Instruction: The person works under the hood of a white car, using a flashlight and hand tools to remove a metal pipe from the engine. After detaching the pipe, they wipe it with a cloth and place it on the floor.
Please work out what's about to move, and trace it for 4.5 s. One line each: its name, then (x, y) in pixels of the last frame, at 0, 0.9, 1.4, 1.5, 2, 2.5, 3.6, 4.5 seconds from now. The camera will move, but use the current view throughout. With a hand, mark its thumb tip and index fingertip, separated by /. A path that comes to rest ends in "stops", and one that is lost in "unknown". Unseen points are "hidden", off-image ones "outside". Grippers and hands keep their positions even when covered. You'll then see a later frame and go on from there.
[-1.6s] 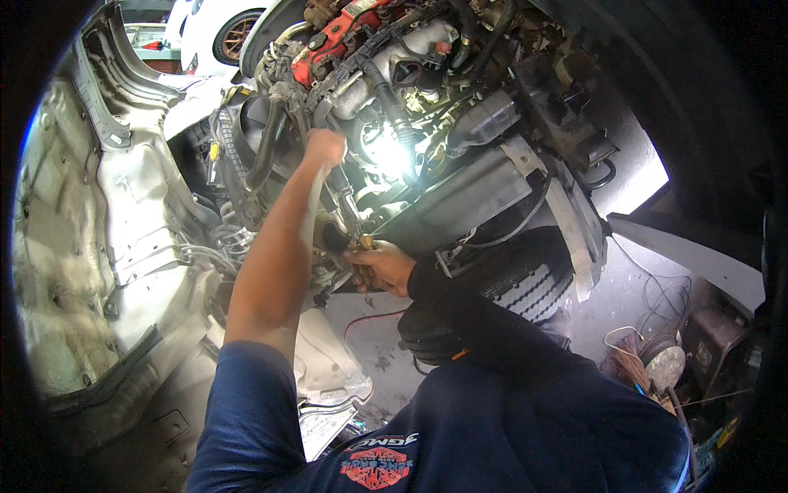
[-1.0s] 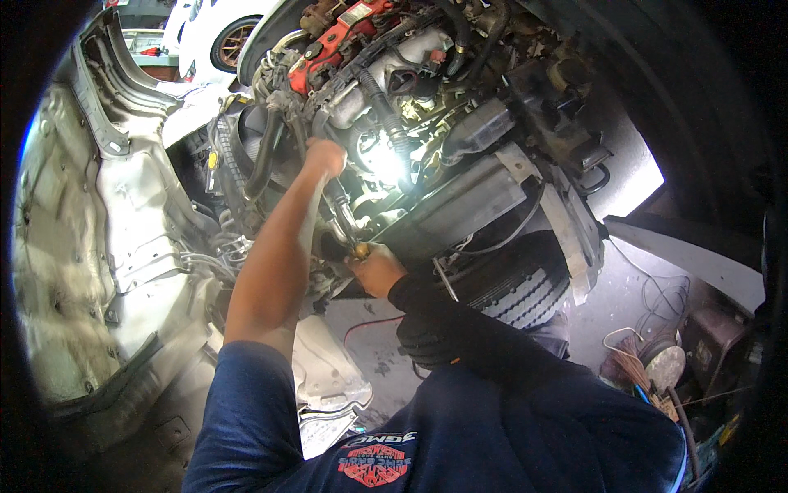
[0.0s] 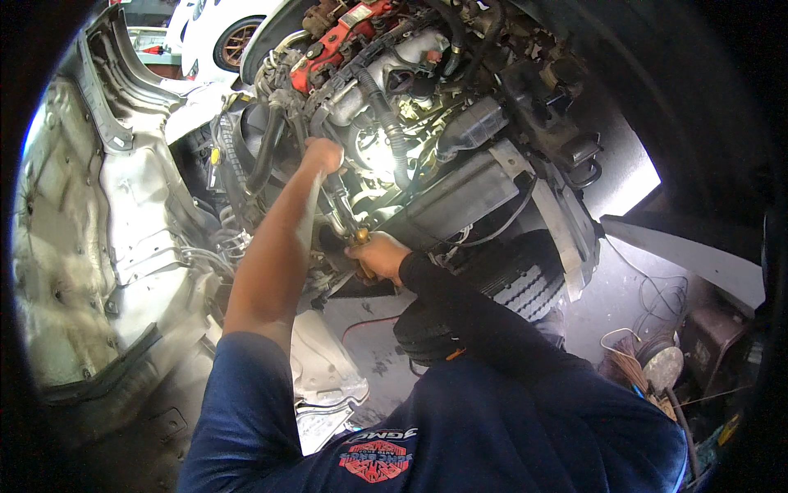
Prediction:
left hand: (338, 174)/(330, 164) (335, 173)/(332, 165) (338, 155)/(339, 166) (336, 155)/(339, 166) (337, 156)/(338, 167) (335, 178)/(332, 170) (334, 167)/(335, 166) (344, 174)/(339, 166)
right hand: (345, 253)/(352, 258) (351, 240)/(350, 240) (360, 248)/(355, 252) (357, 247)/(352, 251) (340, 240)/(345, 248) (335, 249)/(349, 252) (344, 243)/(354, 237) (346, 237)/(351, 249)

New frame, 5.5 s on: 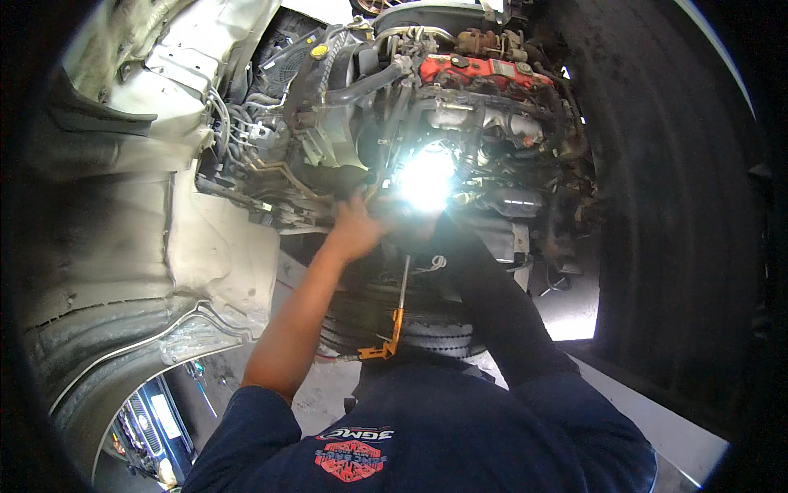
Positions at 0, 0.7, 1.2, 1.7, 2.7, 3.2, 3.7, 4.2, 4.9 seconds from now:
yellow-handled long-nose pliers: hidden (407, 220) (415, 234) (376, 217) (375, 212) (375, 203) (381, 208) (375, 205) (363, 216)
thick black rubber intake hose: (342, 185) (355, 160) (358, 140) stops
left hand: (398, 220)/(351, 187) (358, 152)/(366, 135) (376, 110)/(379, 104) (404, 239)/(378, 197) (395, 239)/(358, 203) (391, 223)/(359, 207) (392, 216)/(366, 219) (380, 221)/(358, 210) (368, 235)/(347, 220)
right hand: (382, 196)/(374, 201) (414, 208)/(398, 204) (425, 240)/(412, 236) (391, 219)/(379, 215) (377, 217)/(373, 222) (386, 195)/(382, 204) (396, 133)/(414, 150) (394, 136)/(407, 155) (390, 137)/(403, 148)

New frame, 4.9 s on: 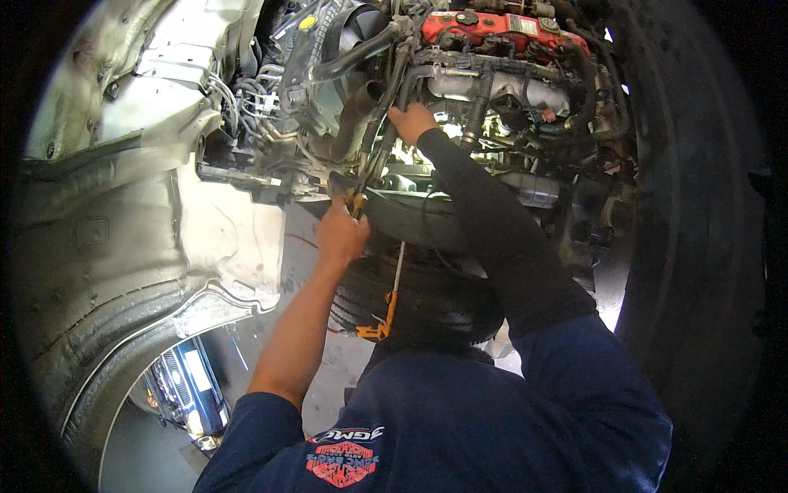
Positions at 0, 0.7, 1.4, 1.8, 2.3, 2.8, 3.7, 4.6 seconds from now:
left hand: (362, 218)/(341, 202) (365, 216)/(344, 199) (370, 215)/(351, 204) (363, 205)/(345, 192) (360, 202)/(344, 186) (359, 204)/(346, 190) (355, 202)/(354, 205) (359, 207)/(344, 195)

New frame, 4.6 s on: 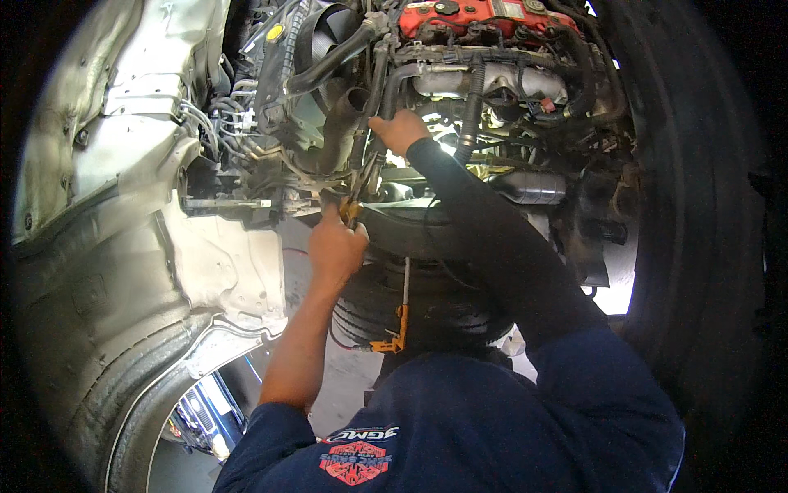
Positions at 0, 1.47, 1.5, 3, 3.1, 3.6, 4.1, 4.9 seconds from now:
yellow-handled long-nose pliers: (352, 207) (354, 209) (354, 210) (324, 256) (318, 249) (346, 188) (355, 183) (353, 180)
left hand: (357, 225)/(339, 214) (358, 229)/(360, 224) (358, 229)/(361, 223) (324, 287)/(343, 259) (321, 276)/(325, 239) (359, 229)/(319, 174) (370, 218)/(325, 171) (354, 195)/(331, 183)
right hand: (369, 124)/(393, 131) (374, 130)/(388, 149) (374, 130)/(388, 148) (373, 271)/(386, 249) (346, 267)/(367, 249) (349, 199)/(345, 219) (361, 184)/(352, 199) (388, 235)/(395, 236)

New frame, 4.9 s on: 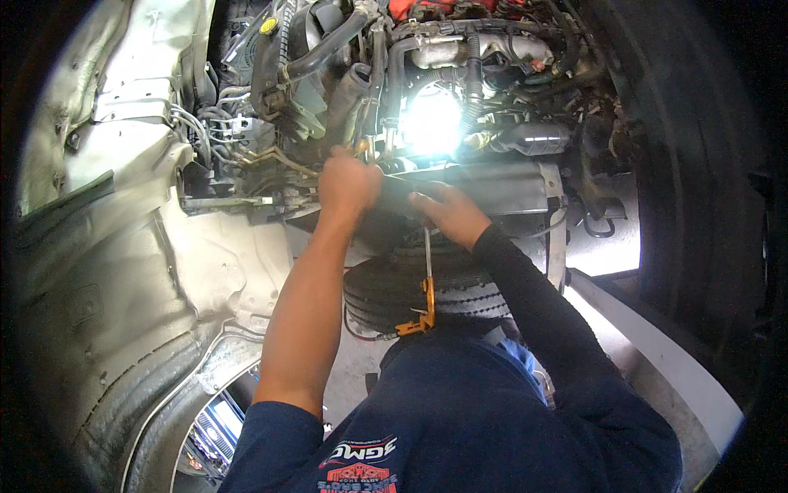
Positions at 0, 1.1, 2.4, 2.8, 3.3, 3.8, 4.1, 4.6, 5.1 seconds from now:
yellow-handled long-nose pliers: (364, 152) (350, 178) (350, 170) (346, 201) (399, 290) (520, 298) (530, 373) (524, 433) (532, 480)
left hand: (368, 166)/(342, 159) (359, 197)/(351, 181) (356, 187)/(360, 179) (352, 207)/(350, 199) (419, 320)/(399, 291) (440, 352)/(433, 325) (427, 360)/(425, 336) (462, 385)/(463, 360) (494, 397)/(494, 388)
right hand: (410, 196)/(414, 202) (437, 191)/(437, 195) (442, 188)/(440, 189) (445, 187)/(440, 187) (385, 312)/(389, 303) (513, 317)/(522, 310) (520, 386)/(525, 387) (519, 437)/(517, 437) (529, 481)/(522, 481)

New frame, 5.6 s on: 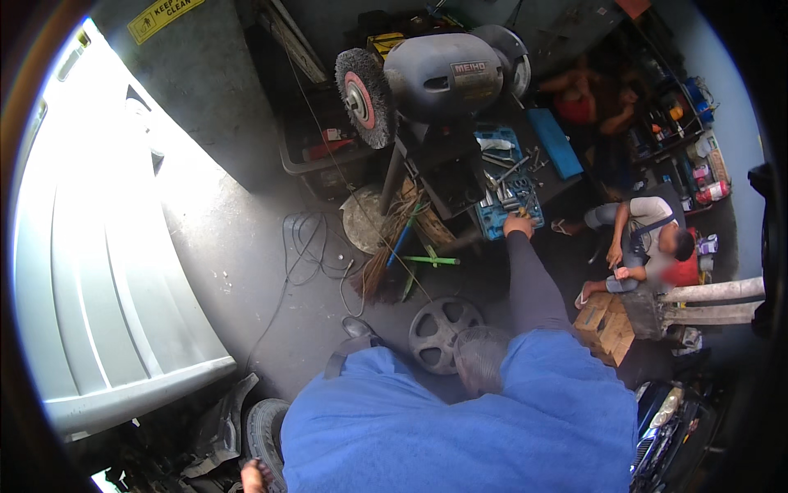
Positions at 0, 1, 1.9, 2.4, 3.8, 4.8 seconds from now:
left hand: (253, 458)/(258, 460) (268, 442)/(270, 441) (338, 490)/(342, 487) (366, 467)/(365, 464) (366, 397)/(369, 391) outside
right hand: (511, 212)/(531, 222) (506, 214)/(524, 215) (276, 340)/(273, 313) (166, 454)/(151, 446) (171, 449)/(166, 445) (171, 478)/(166, 471)

